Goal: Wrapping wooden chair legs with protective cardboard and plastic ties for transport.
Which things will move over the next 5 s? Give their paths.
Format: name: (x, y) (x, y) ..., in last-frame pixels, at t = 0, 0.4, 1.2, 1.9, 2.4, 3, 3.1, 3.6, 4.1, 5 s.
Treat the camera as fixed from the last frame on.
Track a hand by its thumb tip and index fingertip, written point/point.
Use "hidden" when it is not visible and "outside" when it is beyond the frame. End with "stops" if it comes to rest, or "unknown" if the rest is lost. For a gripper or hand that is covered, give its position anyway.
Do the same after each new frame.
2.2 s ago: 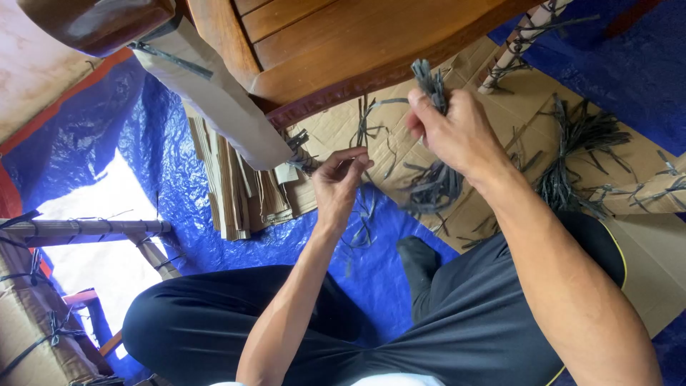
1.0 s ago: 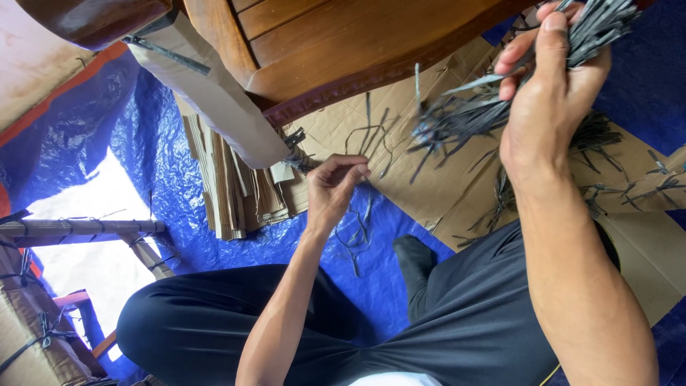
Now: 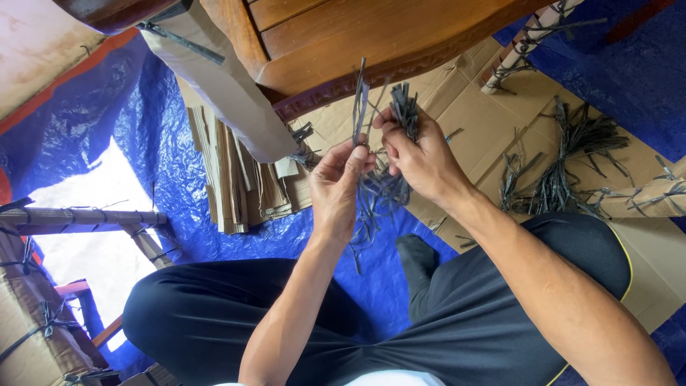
bundle of dark plastic ties: (397, 150) (386, 162) (528, 123) (493, 111) (580, 118) (594, 118) (582, 122) (452, 163) (439, 146) (486, 142)
left hand: (363, 152)/(363, 140) (362, 153)/(362, 140) (380, 189)/(375, 173) (450, 128)/(446, 111) (399, 158)/(397, 145) (389, 184)/(386, 174) (380, 182)/(379, 177) (381, 161)/(383, 154) (388, 183)/(390, 175) (357, 234)/(357, 222)
right hand: (385, 126)/(377, 128) (368, 135)/(367, 149) (575, 51)/(535, 106) (450, 111)/(461, 117) (588, 62)/(555, 127) (598, 69)/(567, 134) (580, 70)/(555, 124) (444, 111)/(441, 140) (448, 99)/(422, 113) (499, 73)/(469, 107)

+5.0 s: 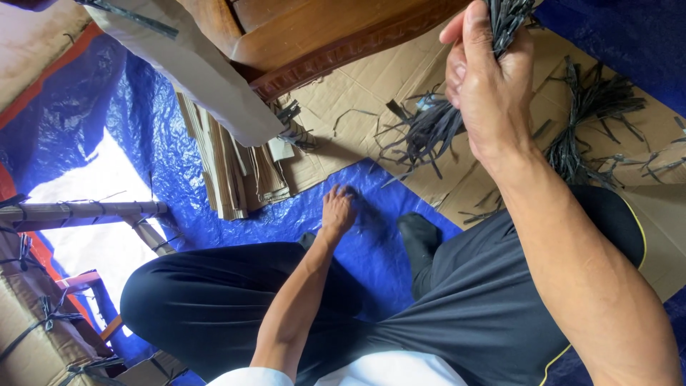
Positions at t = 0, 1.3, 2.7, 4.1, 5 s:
bundle of dark plastic ties: (466, 91) (461, 80) (408, 114) (346, 82) (305, 78)
left hand: (354, 208)/(354, 196) (387, 157)/(389, 151) (338, 117)/(357, 90) (355, 109)/(370, 123) (310, 71)/(331, 82)
right hand: (475, 10)/(448, 55) (455, 48)/(446, 76) (374, 103)/(394, 132) outside/(392, 11) (374, 57)/(375, 62)

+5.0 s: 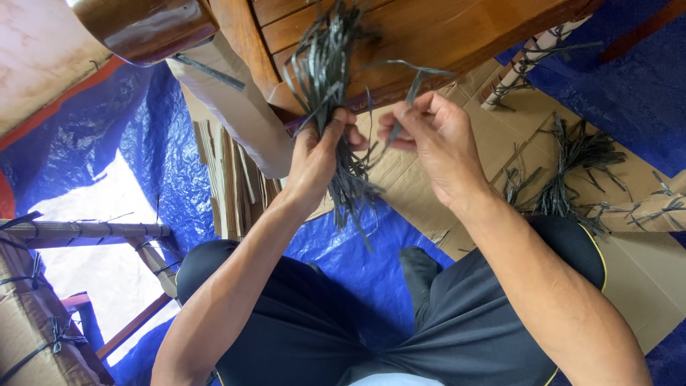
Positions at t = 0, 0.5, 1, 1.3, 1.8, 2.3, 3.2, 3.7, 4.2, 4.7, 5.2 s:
bundle of dark plastic ties: (334, 118) (355, 111) (353, 143) (360, 144) (370, 145) (382, 133) (363, 122) (348, 118) (364, 115) (364, 123) (358, 122)
left hand: (340, 113)/(356, 123) (361, 129)/(354, 107) (349, 163)/(340, 154) (351, 177)/(343, 165) (357, 187)/(362, 105) (384, 154)/(333, 101) (367, 138)/(364, 111) (339, 136)/(347, 100) (344, 146)/(358, 113) (375, 138)/(363, 114) (352, 130)/(339, 123)
right hand: (398, 107)/(397, 110) (374, 148)/(367, 147) (363, 161)/(351, 181) (364, 148)/(360, 175) (364, 144)/(363, 164) (393, 118)/(394, 144) (387, 116)/(371, 139) (363, 143)/(353, 125) (370, 133)/(372, 125) (379, 121)/(379, 110) (374, 129)/(380, 123)

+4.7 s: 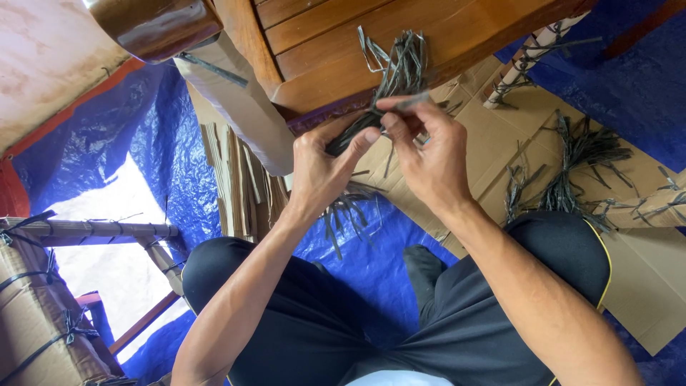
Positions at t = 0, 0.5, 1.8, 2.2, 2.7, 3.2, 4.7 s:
bundle of dark plastic ties: (367, 120) (361, 119) (360, 116) (360, 115) (350, 112) (370, 123) (372, 155)
left hand: (377, 135)/(366, 111) (355, 127)/(342, 120) (358, 126)/(347, 122) (359, 131)/(363, 115) (353, 118)/(342, 119) (336, 107)/(334, 110) (391, 153)/(381, 124)
right hand: (382, 118)/(381, 107) (377, 125)/(383, 120) (382, 122)/(385, 113) (376, 130)/(375, 122) (376, 127)/(379, 122) (405, 150)/(405, 148) (380, 155)/(377, 158)

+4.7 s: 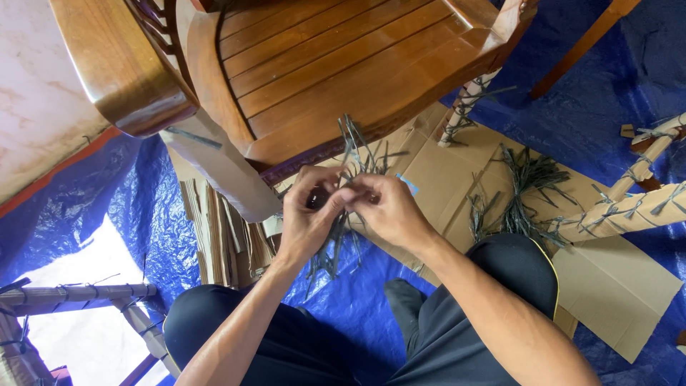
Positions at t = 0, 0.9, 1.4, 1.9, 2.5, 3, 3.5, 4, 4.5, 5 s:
bundle of dark plastic ties: (338, 198) (332, 206) (331, 212) (341, 218) (339, 214) (341, 212) (373, 224) (375, 265) (351, 201) (367, 228)
left hand: (353, 195)/(343, 171) (332, 197)/(326, 164) (334, 194)/(339, 192) (335, 201)/(335, 200) (330, 201)/(330, 202) (327, 197)/(324, 194) (387, 287)/(378, 278) (494, 348)/(458, 331) (457, 313)/(448, 312) (416, 311)/(402, 296)
right hand: (345, 198)/(343, 200) (347, 195)/(347, 186) (351, 195)/(342, 191) (351, 205)/(342, 195) (343, 201)/(347, 194) (351, 192)/(355, 189) (383, 178)/(383, 182) (389, 193)/(399, 194) (361, 182)/(367, 181) (386, 189)/(392, 187)

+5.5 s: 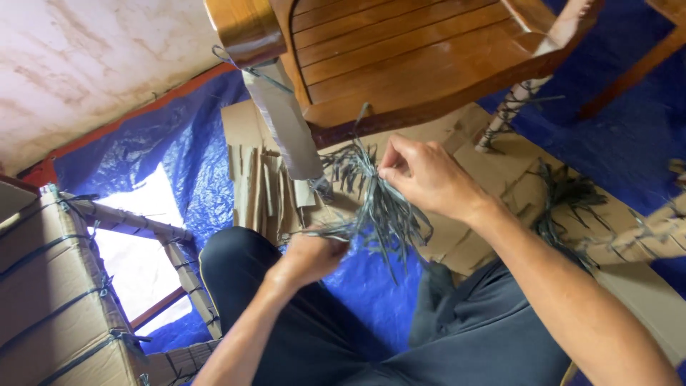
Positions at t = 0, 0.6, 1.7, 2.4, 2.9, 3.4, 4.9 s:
bundle of dark plastic ties: (377, 193) (383, 172) (387, 165) (401, 164) (411, 182) (423, 234) (423, 234)
single dark plastic tie: hidden hidden (461, 134) (455, 122) (521, 107) (506, 111) (346, 101)
left hand: (348, 249)/(341, 250) (367, 156)/(369, 170) (401, 173)/(408, 179) (419, 175)/(424, 176) (424, 190)/(410, 200) (397, 189)/(396, 178) (260, 64)/(263, 53)
right hand: (382, 171)/(390, 165) (392, 155)/(398, 150) (482, 119)/(474, 125) (454, 137)/(452, 137) (534, 97)/(524, 100) (509, 92)/(507, 91) (289, 57)/(293, 54)

